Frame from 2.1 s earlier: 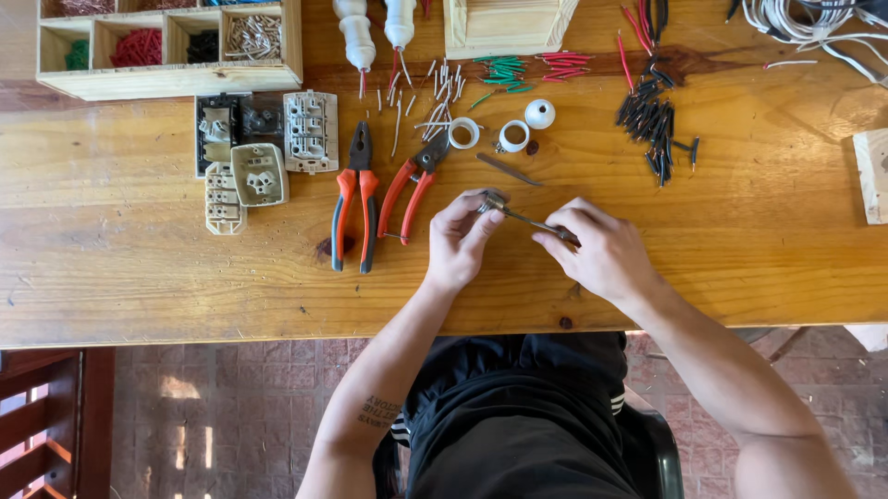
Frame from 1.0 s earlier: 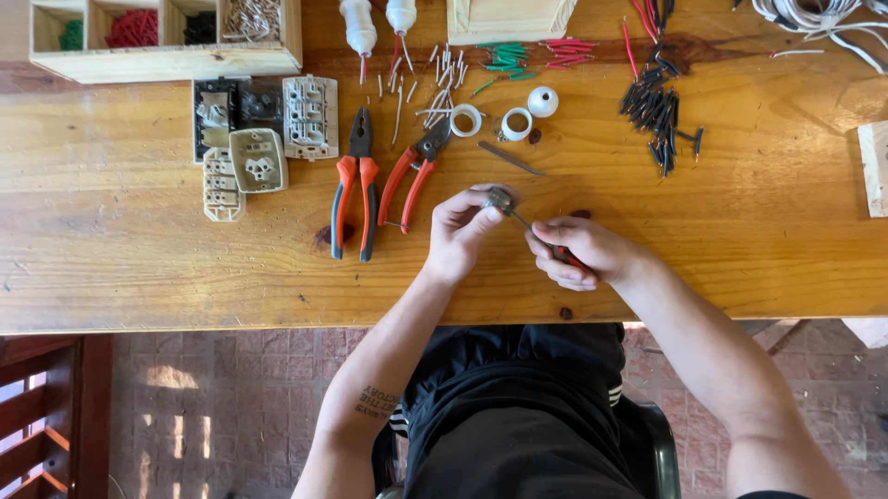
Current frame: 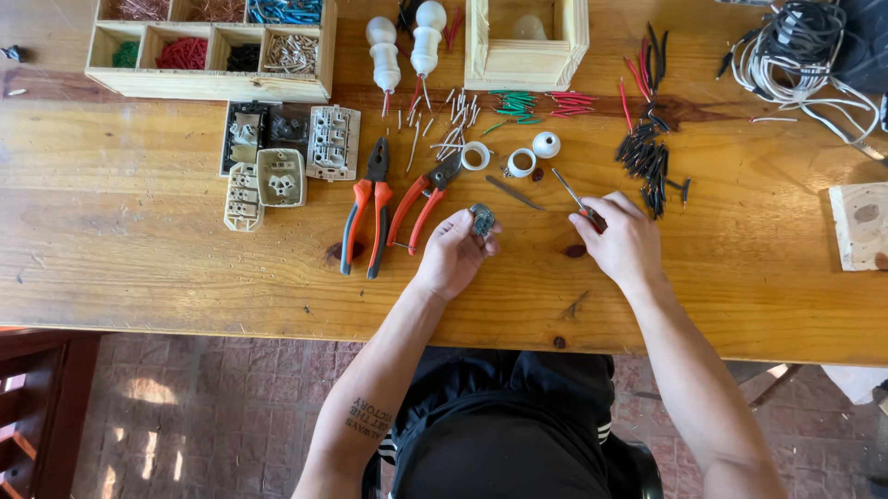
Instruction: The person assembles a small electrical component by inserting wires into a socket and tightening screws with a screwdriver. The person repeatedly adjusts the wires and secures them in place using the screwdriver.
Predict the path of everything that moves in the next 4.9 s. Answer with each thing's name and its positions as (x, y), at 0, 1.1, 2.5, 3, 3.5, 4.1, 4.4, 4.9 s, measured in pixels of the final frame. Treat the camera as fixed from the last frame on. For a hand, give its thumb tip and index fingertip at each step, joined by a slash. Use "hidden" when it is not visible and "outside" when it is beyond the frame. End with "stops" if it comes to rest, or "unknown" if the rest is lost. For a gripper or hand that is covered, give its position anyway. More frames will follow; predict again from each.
small metal lamp socket core: (481, 220) (522, 186) (500, 172) stops
orange-handled screwdriver: (586, 209) hidden (598, 161) (597, 167) (588, 167) (574, 167) (571, 173) (574, 179)
left hand: (468, 216)/(482, 217) (514, 184)/(524, 188) (491, 172)/(492, 178) (493, 174)/(492, 189) (496, 172)/(496, 187) (503, 166)/(498, 183) (509, 180)/(500, 189) (511, 186)/(502, 193)
right hand: (576, 216)/(583, 200) (509, 203)/(519, 166) (595, 181)/(595, 160) (608, 178)/(625, 175) (598, 177)/(606, 182) (584, 179)/(583, 167) (577, 186)/(577, 170) (568, 196)/(573, 180)

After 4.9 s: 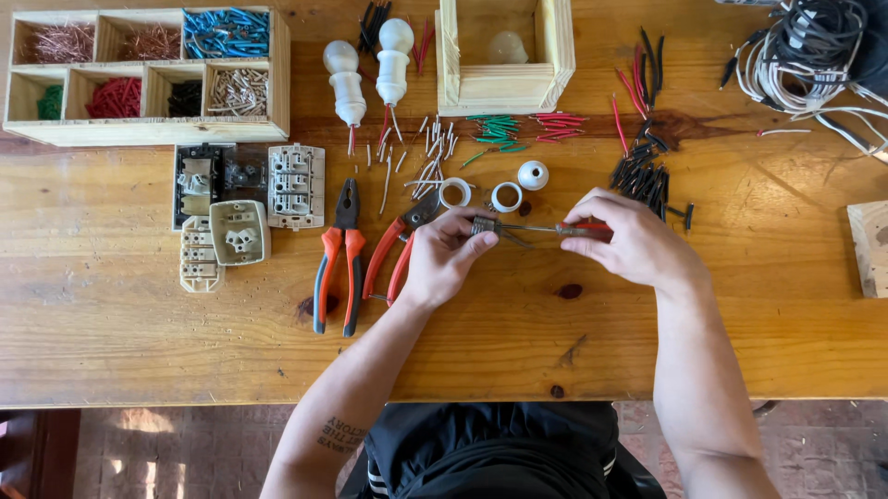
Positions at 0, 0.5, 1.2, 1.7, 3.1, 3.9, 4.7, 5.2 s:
small metal lamp socket core: (484, 226) (487, 227) (486, 228) (452, 204) (492, 230) (497, 230) (416, 190) (423, 197)
orange-handled screwdriver: (566, 230) (568, 233) (568, 235) (583, 221) (597, 236) stops
left hand: (495, 236)/(486, 242) (500, 241)/(491, 245) (496, 238)/(488, 240) (448, 206)/(450, 215) (480, 233)/(485, 247) (492, 234)/(499, 237) (394, 185)/(415, 185) (401, 181)/(420, 192)
right hand: (560, 244)/(565, 223) (563, 255)/(568, 234) (562, 243)/(562, 227) (581, 235)/(580, 217) (498, 251)/(505, 231) (518, 232)/(516, 233) (495, 217)/(493, 212) (492, 211)/(494, 208)

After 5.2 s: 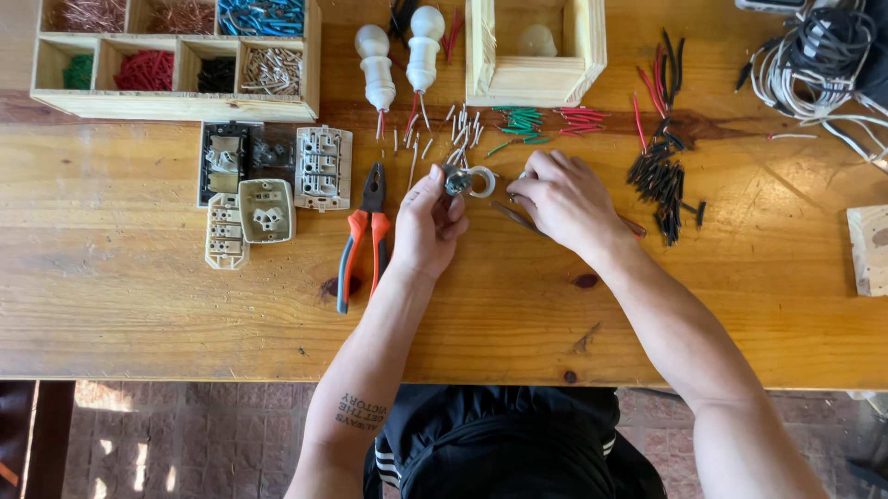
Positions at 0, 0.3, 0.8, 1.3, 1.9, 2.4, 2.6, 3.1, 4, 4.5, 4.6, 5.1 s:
small metal lamp socket core: (457, 182) (461, 185) (462, 195) (467, 194) (471, 196) (472, 196) (472, 194) (475, 193) (492, 207) stops
metal tweezers: (516, 216) (511, 213) (530, 210) (552, 207) (541, 205) (551, 206) (550, 205) (544, 207) (528, 227) (538, 225) stops
left hand: (436, 165)/(453, 176) (444, 169)/(461, 181) (442, 183)/(465, 196) (445, 185)/(465, 194) (451, 188)/(468, 197) (454, 187)/(469, 196) (453, 186)/(471, 194) (457, 183)/(475, 191) (471, 195)/(491, 203) (480, 196)/(497, 206) stops
right hand: (519, 199)/(520, 196) (520, 224)/(521, 221) (540, 233)/(536, 231) (547, 205)/(548, 205) (545, 201)/(544, 204) (562, 207)/(554, 202) (559, 206)/(551, 202) (557, 206)/(550, 203) (535, 229)/(525, 228) (541, 225)/(534, 222) stops

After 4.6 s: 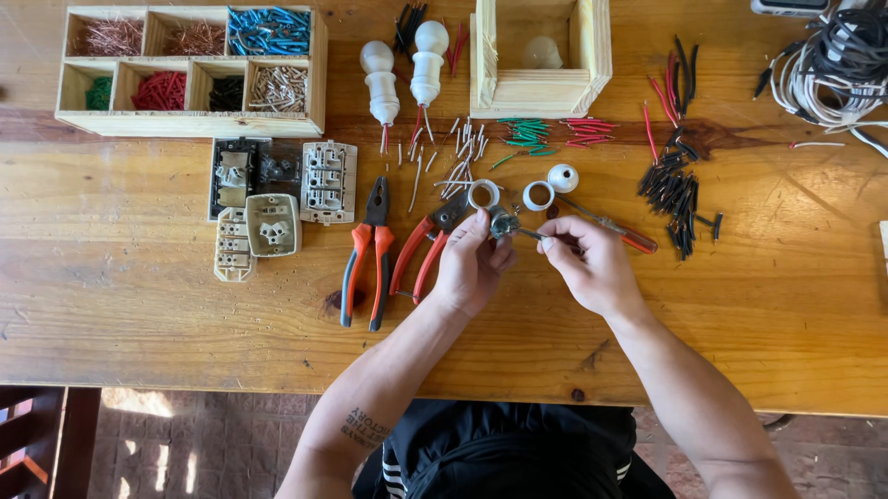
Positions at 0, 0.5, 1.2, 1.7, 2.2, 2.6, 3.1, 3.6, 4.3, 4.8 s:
small metal lamp socket core: (502, 223) (502, 221) (500, 220) (487, 207) (460, 201) (464, 203) (466, 208) (502, 225) (498, 223) (507, 233)
metal tweezers: (545, 238) (543, 236) (540, 233) (559, 223) (521, 233) (515, 232) (534, 234) (538, 236) (545, 240) (547, 242)
left hand: (484, 211)/(503, 220) (482, 209)/(501, 217) (481, 207)/(501, 216) (467, 196)/(485, 204) (436, 193)/(462, 198) (440, 194)/(464, 199) (445, 201)/(472, 206) (483, 209)/(501, 222) (477, 209)/(503, 224) (486, 214)/(510, 233)
right hand: (548, 240)/(540, 235) (548, 239)/(537, 234) (550, 234)/(537, 231) (563, 224)/(552, 220) (526, 236)/(518, 233) (520, 235)/(513, 233) (540, 236)/(532, 240) (545, 240)/(537, 242) (554, 238)/(542, 244) (553, 242)/(542, 244)

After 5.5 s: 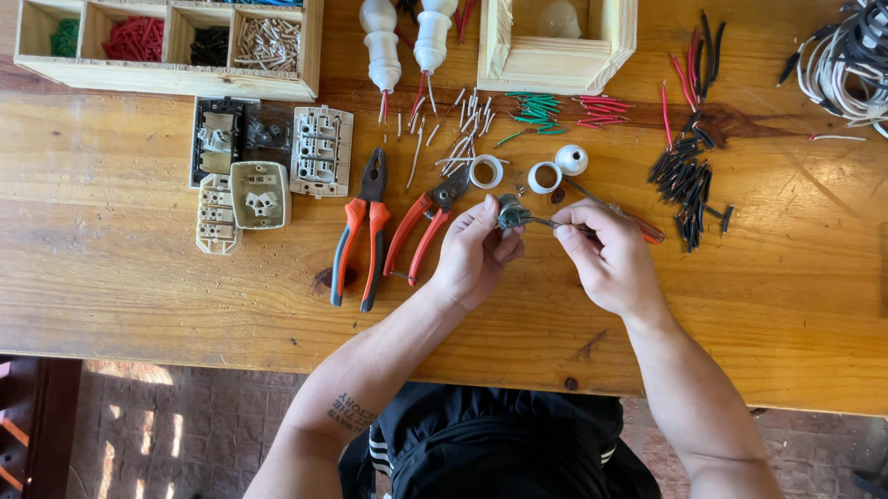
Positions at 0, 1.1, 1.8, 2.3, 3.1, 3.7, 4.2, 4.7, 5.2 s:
small metal lamp socket core: (512, 213) (508, 203) (510, 210) (514, 213) (514, 211) (510, 207) (508, 205) (487, 201) (475, 281)
metal tweezers: (556, 225) (520, 242) (543, 233) (551, 227) (558, 224) (556, 219) (550, 220) (552, 228) hidden
left hand: (492, 197)/(515, 212) (486, 190)/(504, 200) (491, 196)/(506, 205) (495, 198)/(510, 209) (498, 192)/(512, 207) (494, 189)/(508, 202) (490, 189)/(506, 203) (466, 181)/(485, 194) (453, 267)/(475, 277)
right hand: (562, 220)/(551, 224) (523, 242)/(509, 246) (550, 234)/(540, 236) (558, 229)/(548, 228) (566, 225)/(558, 219) (571, 219)/(559, 216) (565, 218)/(553, 216) (562, 224)/(553, 221) (530, 210)/(533, 206)

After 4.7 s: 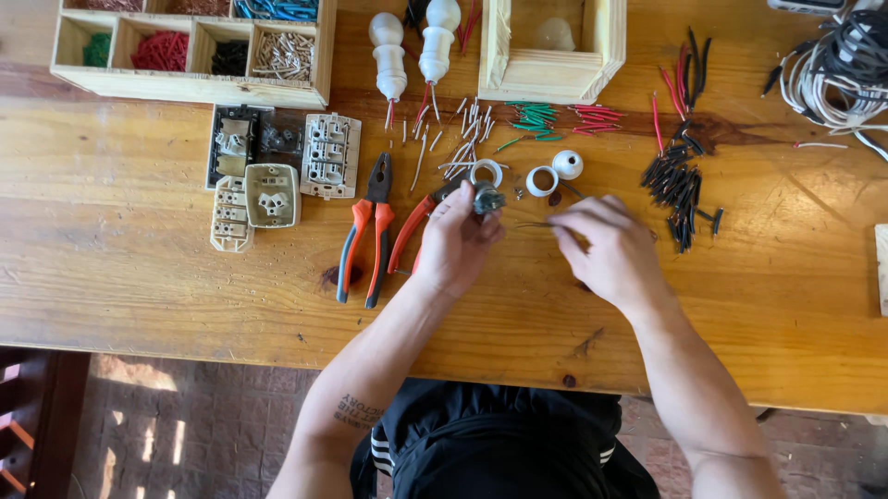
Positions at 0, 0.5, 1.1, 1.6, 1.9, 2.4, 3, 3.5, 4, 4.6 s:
small metal lamp socket core: (487, 201) (475, 278) (480, 285) (492, 284) (496, 278) (508, 282) (513, 281) (515, 282) (514, 288) (523, 292)
metal tweezers: (548, 225) hidden hidden (535, 257) stops
left hand: (467, 182)/(485, 194) (455, 264)/(476, 274) (461, 270)/(486, 283) (468, 272)/(488, 276) (474, 271)/(494, 275) (487, 272)/(505, 279) (496, 276)/(510, 287) (496, 275)/(511, 283) (491, 276)/(514, 287) (508, 271)/(527, 278)
right hand: (557, 222)/(549, 219) (528, 212)/(531, 208) (511, 243)/(503, 244) (513, 285)/(506, 279) (519, 288)/(517, 284) (524, 286)/(523, 282) (531, 291)/(528, 289) (529, 299)/(524, 290) (538, 304)/(542, 288) (527, 303)/(525, 283)

